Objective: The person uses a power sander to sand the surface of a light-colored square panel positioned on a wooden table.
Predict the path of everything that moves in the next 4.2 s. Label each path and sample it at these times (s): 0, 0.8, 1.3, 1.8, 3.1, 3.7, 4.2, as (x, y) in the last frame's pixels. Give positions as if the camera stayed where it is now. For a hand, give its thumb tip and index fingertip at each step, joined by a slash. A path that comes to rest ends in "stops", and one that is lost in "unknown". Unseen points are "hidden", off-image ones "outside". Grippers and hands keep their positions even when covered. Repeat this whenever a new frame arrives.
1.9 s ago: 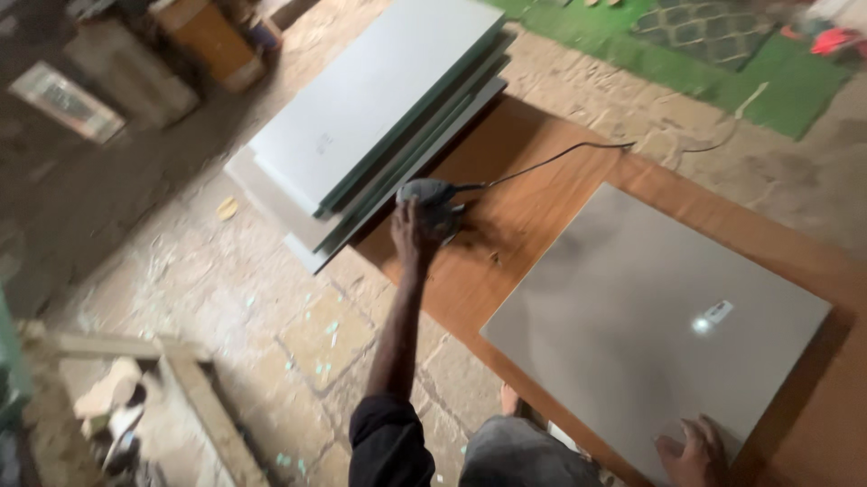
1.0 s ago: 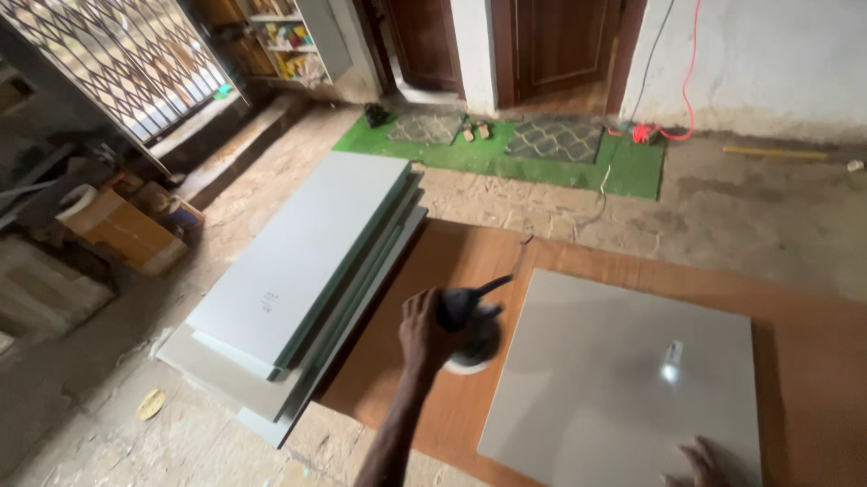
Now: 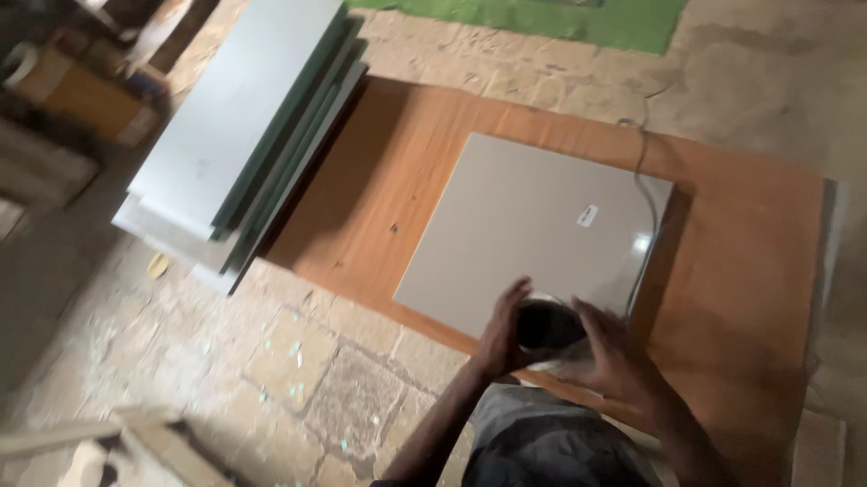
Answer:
dark corded orbital power sander: (549, 329) (540, 297) (534, 287) (529, 295) (495, 248) (454, 249) (490, 245)
left hand: (551, 351)/(533, 295) (556, 315)/(520, 291) (552, 298)/(521, 267) (542, 316)/(513, 276) (514, 256)/(487, 240) (486, 257)/(462, 240) (508, 253)/(481, 233)
right hand: (562, 373)/(581, 297) (561, 325)/(546, 259) (554, 309)/(526, 250) (536, 309)/(512, 256) (495, 272)/(481, 223) (442, 271)/(429, 228) (489, 269)/(475, 222)

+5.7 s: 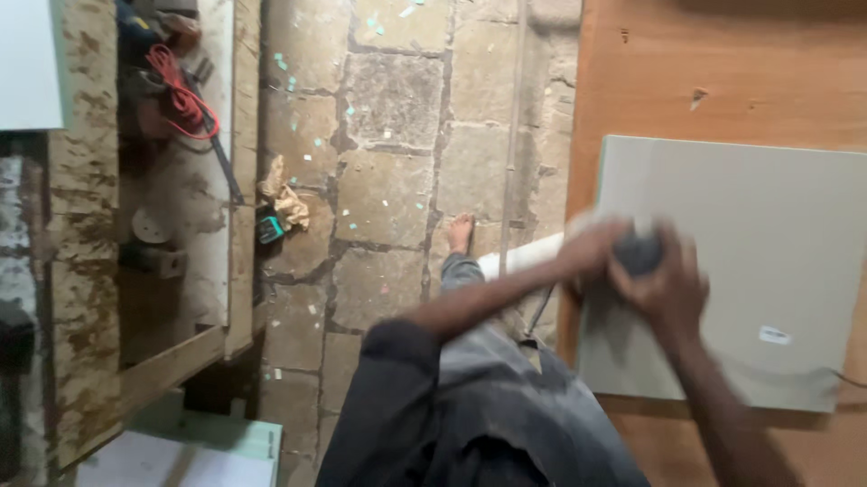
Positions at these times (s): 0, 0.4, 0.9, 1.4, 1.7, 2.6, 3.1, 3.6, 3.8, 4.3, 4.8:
dark corded orbital power sander: (630, 253) (649, 216) (640, 359) (644, 224) (626, 422) (636, 399) (658, 204) (650, 414) (651, 438) (669, 348) (620, 277)
left hand: (623, 241)/(626, 239) (631, 224)/(642, 210) (634, 352)/(647, 346) (626, 221)/(625, 217) (609, 406)/(612, 389) (598, 412)/(610, 376) (624, 223)/(636, 201) (619, 418)/(641, 377) (618, 454)/(656, 407) (644, 360)/(687, 342) (584, 298)/(622, 296)
right hand: (611, 266)/(659, 228) (628, 226)/(686, 181) (619, 371)/(675, 338) (625, 236)/(680, 190) (601, 445)/(651, 409) (613, 412)/(665, 382) (642, 212)/(712, 164) (627, 424)/(693, 404) (626, 441)/(693, 436) (704, 322)/(750, 357) (638, 252)/(674, 280)

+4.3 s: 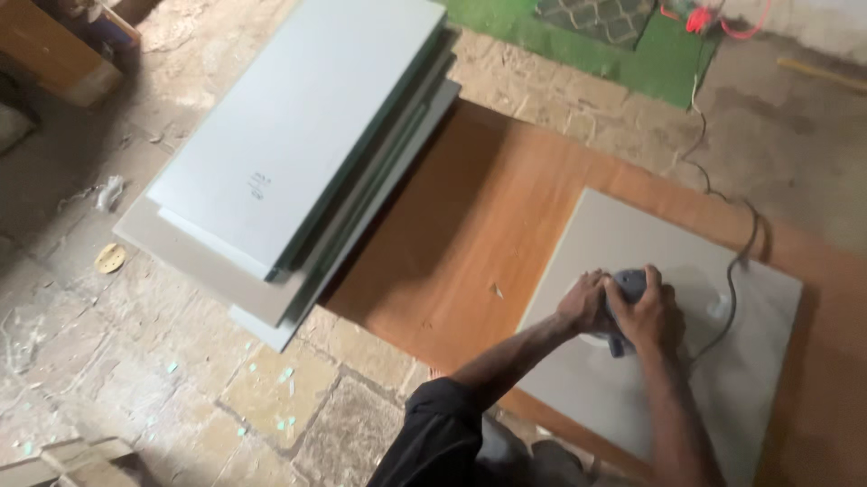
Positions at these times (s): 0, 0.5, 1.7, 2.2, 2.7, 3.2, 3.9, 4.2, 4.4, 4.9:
dark corded orbital power sander: (620, 298) (545, 318) (602, 163) (514, 320) (604, 162) (540, 288) (528, 289) (551, 242) (595, 158) (503, 307)
left hand: (624, 312)/(620, 273) (551, 346)/(561, 309) (606, 186)/(604, 159) (518, 340)/(528, 309) (610, 191)/(605, 164) (541, 307)/(557, 282) (529, 309)/(536, 278) (548, 280)/(561, 235) (602, 195)/(598, 150) (509, 327)/(516, 296)
right hand: (608, 275)/(649, 255) (531, 309)/(564, 289) (584, 137)/(623, 122) (498, 312)/(535, 290) (585, 141)/(622, 125) (525, 271)/(555, 260) (513, 284)/(545, 265) (539, 228)/(566, 218) (581, 129)/(607, 125) (489, 297)/(518, 274)

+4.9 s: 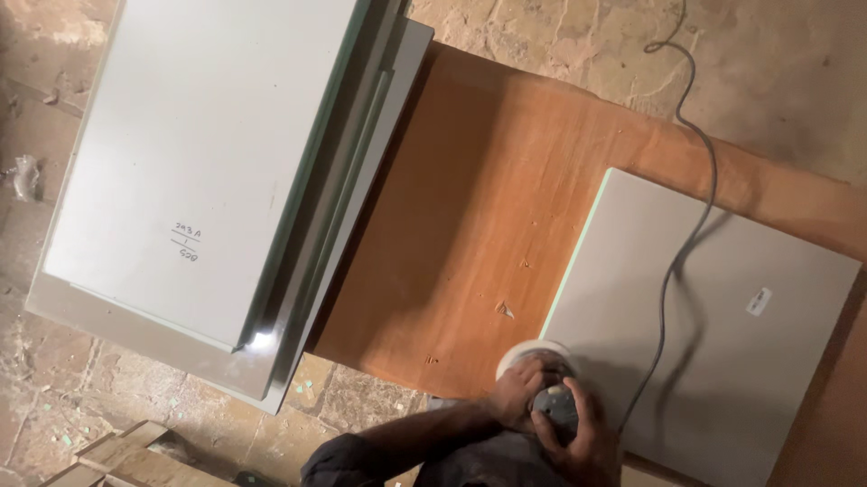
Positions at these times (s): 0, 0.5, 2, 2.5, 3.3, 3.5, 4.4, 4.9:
dark corded orbital power sander: (550, 399) (649, 148) (599, 251) (528, 417) (525, 421) (571, 324) (605, 388) (680, 428)
left hand: (553, 406)/(558, 370) (642, 190)/(633, 134) (601, 285)/(587, 217) (526, 418)/(532, 385) (529, 414)/(537, 377) (575, 340)/(572, 296) (598, 405)/(607, 362) (663, 439)/(678, 399)
right hand: (537, 402)/(569, 369) (632, 138)/(671, 118) (592, 246)/(634, 222) (521, 426)/(558, 394) (521, 430)/(559, 397) (563, 334)/(606, 309) (592, 396)/(639, 375) (679, 447)/(723, 428)

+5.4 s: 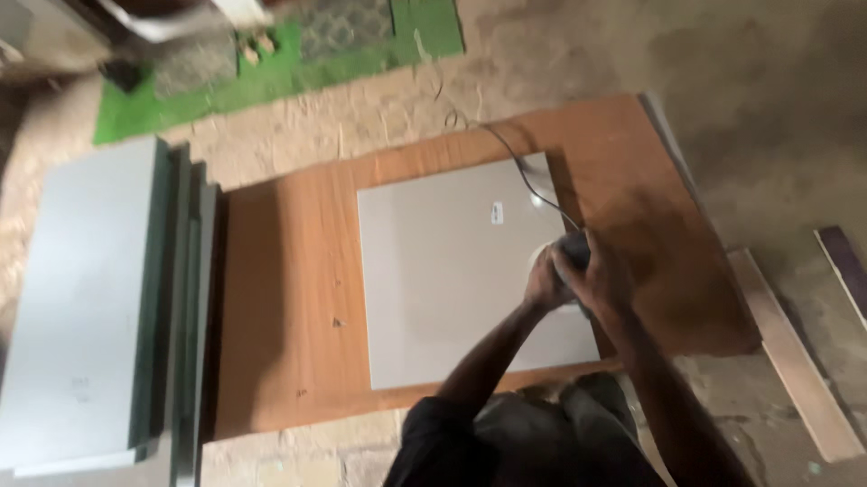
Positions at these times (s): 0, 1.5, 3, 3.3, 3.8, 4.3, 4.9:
dark corded orbital power sander: (570, 257) (557, 140) (589, 276) (557, 137) (591, 314) (564, 154) (568, 209)
left hand: (585, 295)/(568, 257) (570, 173)/(546, 144) (578, 284)/(570, 258) (575, 168)/(544, 132) (599, 336)/(588, 302) (579, 174)/(547, 145) (562, 222)/(549, 201)
right hand: (554, 263)/(582, 239) (537, 121)/(563, 96) (578, 284)/(595, 255) (538, 116)/(560, 98) (579, 317)/(597, 283) (549, 137)/(573, 116) (556, 209)/(573, 186)

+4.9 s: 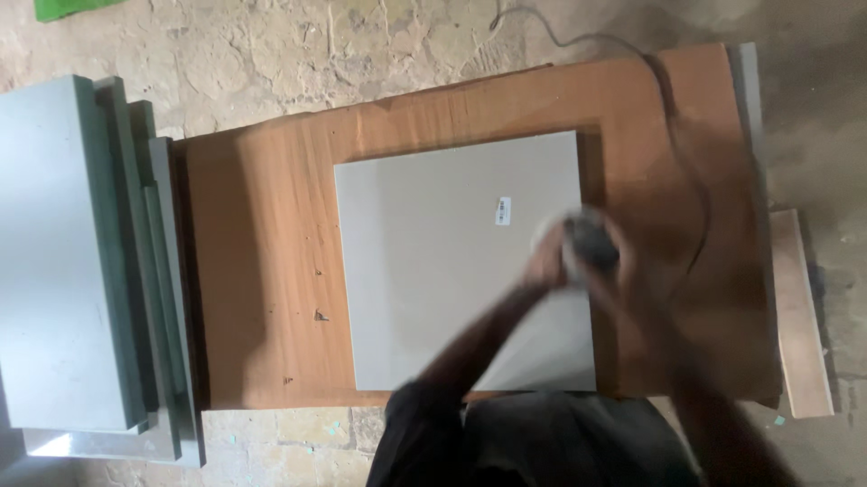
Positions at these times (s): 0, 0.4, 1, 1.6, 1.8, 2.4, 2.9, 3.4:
dark corded orbital power sander: (588, 242) (595, 217) (587, 162) (597, 382) (594, 231) (588, 366) (568, 140) (575, 378)
left hand: (579, 240)/(568, 220) (595, 244)/(573, 187) (583, 191)/(578, 138) (574, 405)/(587, 359) (578, 259)/(572, 215) (568, 374)/(573, 334) (567, 188)/(569, 136) (565, 396)/(564, 349)
right hand: (573, 260)/(599, 224) (580, 215)/(619, 179) (568, 157)/(607, 125) (585, 399)/(612, 357) (579, 238)/(595, 211) (570, 389)/(598, 344) (551, 141)/(588, 108) (559, 393)/(583, 348)

